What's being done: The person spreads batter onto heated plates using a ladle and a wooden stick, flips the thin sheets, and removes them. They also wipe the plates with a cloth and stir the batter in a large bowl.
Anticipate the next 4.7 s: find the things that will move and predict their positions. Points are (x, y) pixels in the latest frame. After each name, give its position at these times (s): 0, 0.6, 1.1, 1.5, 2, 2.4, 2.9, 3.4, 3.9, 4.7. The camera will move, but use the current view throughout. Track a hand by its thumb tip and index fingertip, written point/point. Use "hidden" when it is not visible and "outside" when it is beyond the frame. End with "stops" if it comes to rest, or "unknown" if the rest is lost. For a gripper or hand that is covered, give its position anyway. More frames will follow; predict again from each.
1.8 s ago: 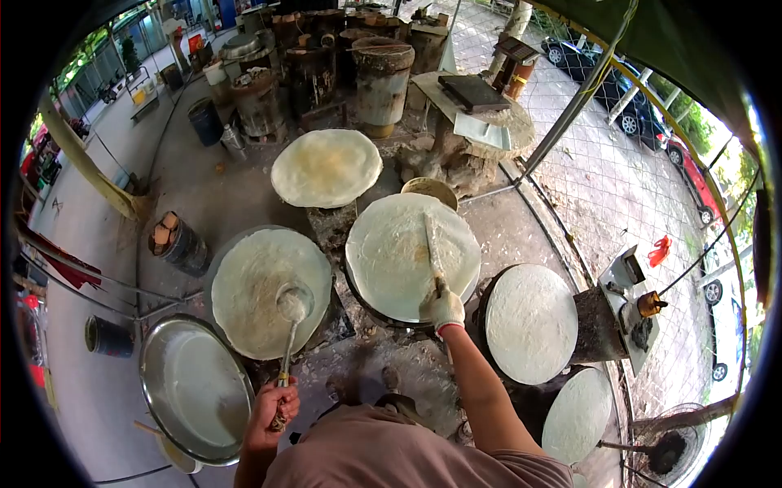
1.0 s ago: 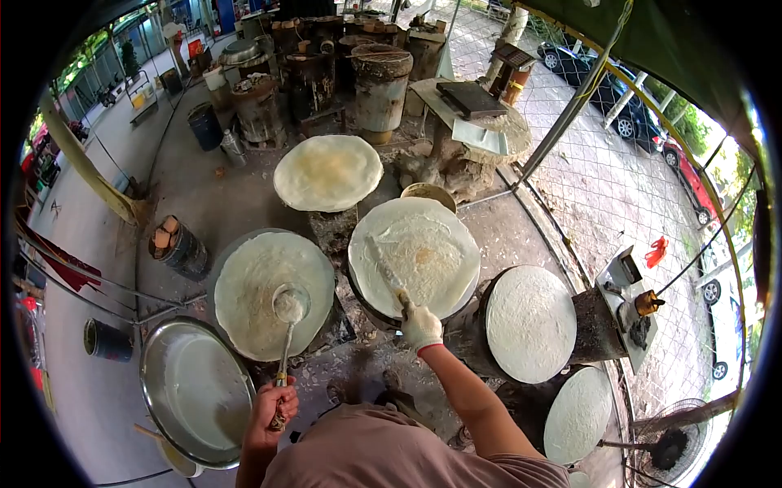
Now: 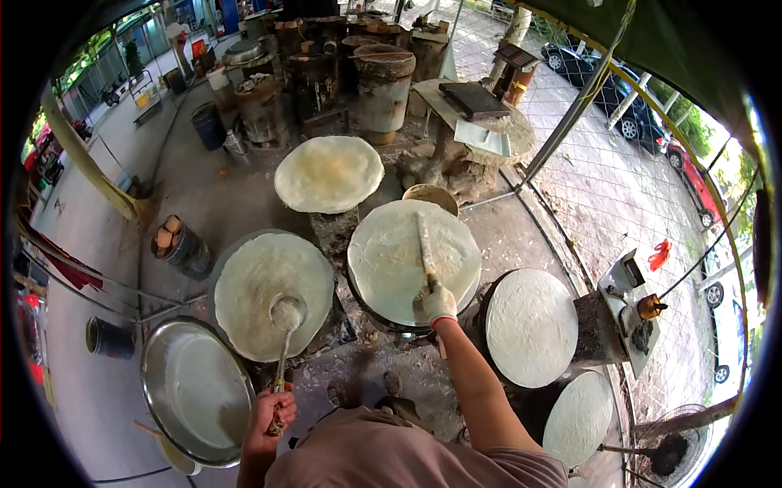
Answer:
metal ladle: (288, 333) (285, 333) (287, 336) (278, 340) (280, 339) (282, 337) (287, 347) (298, 334) (273, 335) (270, 335)
long wooden-handled batter spreader: (430, 273) (454, 288) (426, 278) (404, 299) (414, 300) (408, 301) (341, 339) (280, 385) (281, 394) (279, 399)
left hand: (285, 395)/(289, 388) (282, 397)/(286, 390) (283, 398)/(289, 391) (278, 402)/(281, 395) (277, 402)/(281, 395) (279, 399)/(284, 392) (295, 396)/(297, 396) (299, 380)/(307, 389) (269, 378)/(276, 384) (267, 383)/(274, 386)
right hand: (429, 287)/(431, 281) (447, 301)/(451, 296) (428, 294)/(432, 289) (404, 314)/(404, 296) (420, 315)/(418, 302) (412, 316)/(414, 308) (353, 350)/(349, 327) (314, 407)/(308, 385) (424, 332)/(418, 329) (421, 324)/(419, 319)

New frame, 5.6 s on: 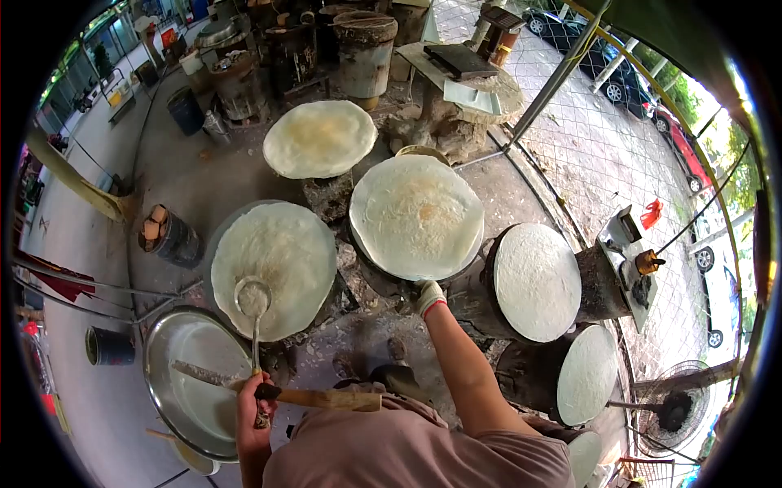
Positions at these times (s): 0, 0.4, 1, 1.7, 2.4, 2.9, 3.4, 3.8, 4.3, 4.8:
metal ladle: (257, 321) (257, 323) (315, 331) (496, 433) (397, 437) (218, 359) (194, 365) (205, 335) (238, 297) (203, 340)
long wooden-handled batter spreader: (271, 392) (270, 395) (290, 389) (456, 463) (395, 474) (248, 412) (226, 410) (235, 387) (256, 364) (230, 397)
left hand: (255, 376)/(263, 376) (254, 379)/(263, 380) (288, 369)/(293, 377) (465, 451)/(463, 456) (393, 464)/(398, 467) (235, 398)/(242, 400) (213, 401)/(220, 402) (218, 377)/(225, 378) (238, 348)/(247, 347) (212, 385)/(221, 382)
right hand: (413, 282)/(412, 279) (414, 282)/(413, 280) (438, 353)/(432, 362) (493, 453)/(485, 452) (476, 429)/(474, 432) (379, 346)/(374, 349) (337, 261)/(329, 262) (342, 272)/(339, 269) (369, 258)/(368, 251) (328, 259)/(337, 254)

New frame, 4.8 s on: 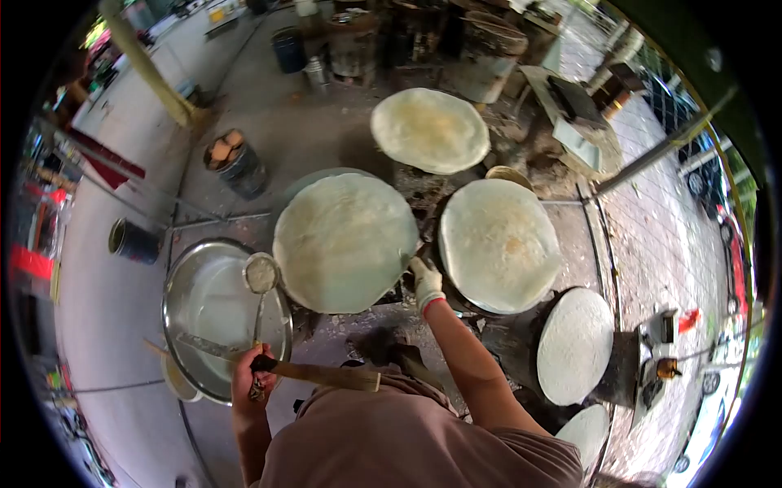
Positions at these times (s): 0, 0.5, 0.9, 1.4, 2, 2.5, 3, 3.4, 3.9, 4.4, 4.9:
metal ladle: (260, 299) (223, 332) (218, 331) (213, 328) (226, 291) (248, 253) (272, 232) (268, 256) (266, 255) (283, 257) (293, 249)
long wooden-handled batter spreader: (269, 365) (243, 384) (238, 383) (235, 381) (251, 345) (272, 312) (274, 294) (267, 318) (265, 320) (275, 322) (285, 317)
thin round pancake sheet: (346, 242) (344, 243) (332, 243) (315, 236) (430, 85) (428, 122) (435, 127) stops
left hand: (254, 347)/(263, 347) (228, 371)/(236, 372) (225, 369)/(232, 372) (222, 368)/(229, 369) (236, 333)/(242, 334) (254, 299)/(263, 299) (262, 275)/(270, 277) (254, 297)/(263, 299) (252, 300)/(261, 302) (261, 304)/(271, 304) (272, 299)/(277, 296)
right hand: (412, 258)/(419, 254) (395, 243)/(398, 244) (372, 237)/(373, 237) (348, 237)/(350, 233) (441, 59)/(450, 59) (413, 152)/(413, 146) (445, 249)/(465, 233) (471, 242)/(480, 240) (474, 244)/(478, 243) (554, 272)/(566, 282) (555, 268)/(554, 274)

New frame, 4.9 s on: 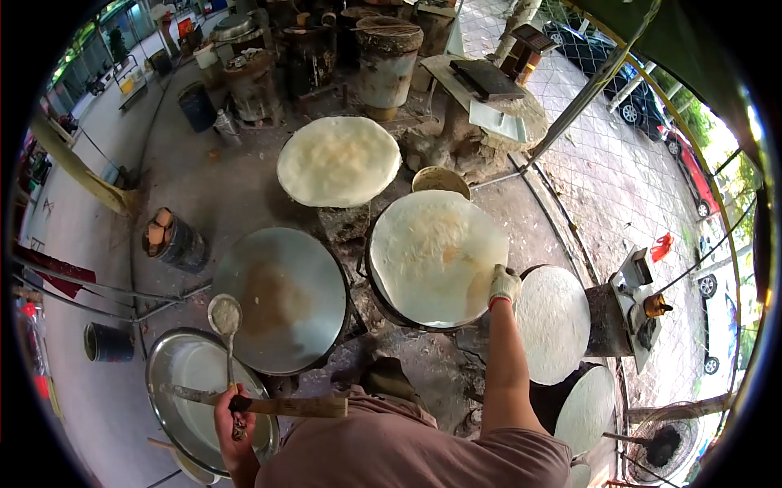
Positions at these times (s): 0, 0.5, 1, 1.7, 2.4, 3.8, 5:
metal ladle: (230, 340) (229, 346) (229, 348) (229, 343) (203, 333) (410, 317) (367, 327)
long wooden-handled batter spreader: (246, 404) (244, 409) (245, 409) (247, 403) (235, 388) (396, 384) (389, 397)
thin round pancake sheet: (440, 257) (438, 257) (440, 257) (448, 226) (335, 153) (337, 160) (337, 160)
dark wiping cloth pad: (637, 316) (637, 316) (637, 316) (637, 316) (637, 316) (637, 316) (490, 223)
left hand: (228, 393)/(232, 388) (227, 394)/(234, 393) (228, 395)/(236, 394) (230, 390)/(237, 389) (216, 376)/(224, 375) (391, 359)/(398, 366) (375, 383)/(381, 383)
right hand: (500, 265)/(500, 271) (499, 260)/(497, 264) (500, 261)/(497, 265) (505, 212)/(503, 215) (338, 170)/(337, 167) (608, 340)/(609, 340) (491, 235)/(493, 220)

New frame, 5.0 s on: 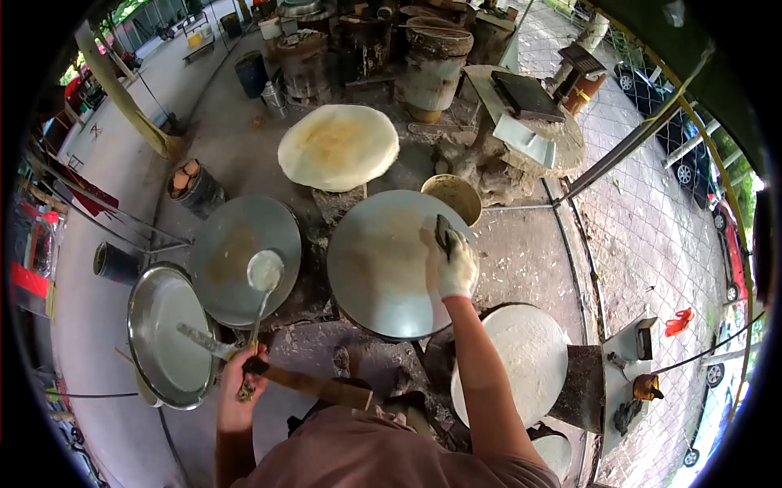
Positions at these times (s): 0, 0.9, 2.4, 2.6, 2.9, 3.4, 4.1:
metal ladle: (264, 296) (199, 274) (197, 406) (164, 394) (154, 383) (149, 360) (113, 344)
long wooden-handled batter spreader: (260, 367) (197, 334) (207, 434) (191, 372) (177, 349) (174, 368) (142, 345)
dark wiping cloth pad: (445, 235) (270, 284) hidden hidden hidden hidden hidden
left hand: (251, 348)/(259, 351) (189, 316)/(195, 319) (218, 440)/(224, 442) (181, 422)/(185, 425) (168, 403)/(168, 406) (159, 375)/(157, 382) (130, 386)/(127, 390)
right hand: (444, 249)/(452, 233) (291, 294)/(299, 287) (224, 451)/(221, 433) (201, 388)/(208, 386) (178, 354)/(184, 348) (170, 364)/(175, 369) (143, 348)/(149, 345)

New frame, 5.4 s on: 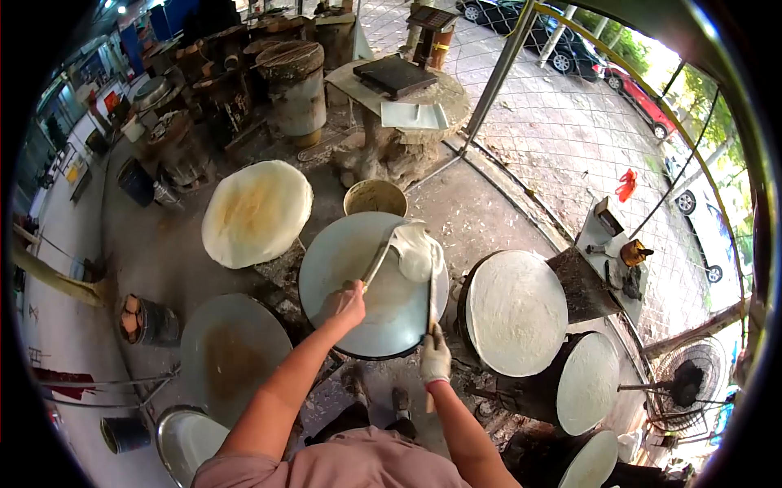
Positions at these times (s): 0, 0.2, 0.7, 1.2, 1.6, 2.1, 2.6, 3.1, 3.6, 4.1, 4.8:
metal ladle: (387, 245) (371, 227) (337, 234) (314, 259) (300, 290) (262, 280) (282, 305) (350, 358) (354, 361) (238, 377) (187, 431)
long wooden-handled batter spreader: (433, 320) (417, 308) (394, 298) (393, 290) (403, 281) (385, 273) (381, 299) (412, 293) (424, 319) (324, 383) (333, 385)
left hand: (361, 301)/(359, 290) (334, 288)/(336, 277) (291, 291)/(299, 263) (263, 316)/(274, 292) (258, 352)/(264, 328) (293, 356)/(292, 357) (318, 376)/(307, 377) (363, 433)/(355, 429) (360, 435)/(349, 428) (269, 461)/(269, 456) outside/(224, 480)
right hand: (429, 337)/(436, 326) (417, 317)/(417, 309) (394, 308)/(396, 299) (400, 304)/(399, 296) (411, 294)/(408, 290) (394, 280)/(390, 281) (409, 297)/(411, 305) (420, 289)/(425, 297) (434, 321)/(429, 322) (325, 385)/(323, 381) (328, 397)/(329, 392)

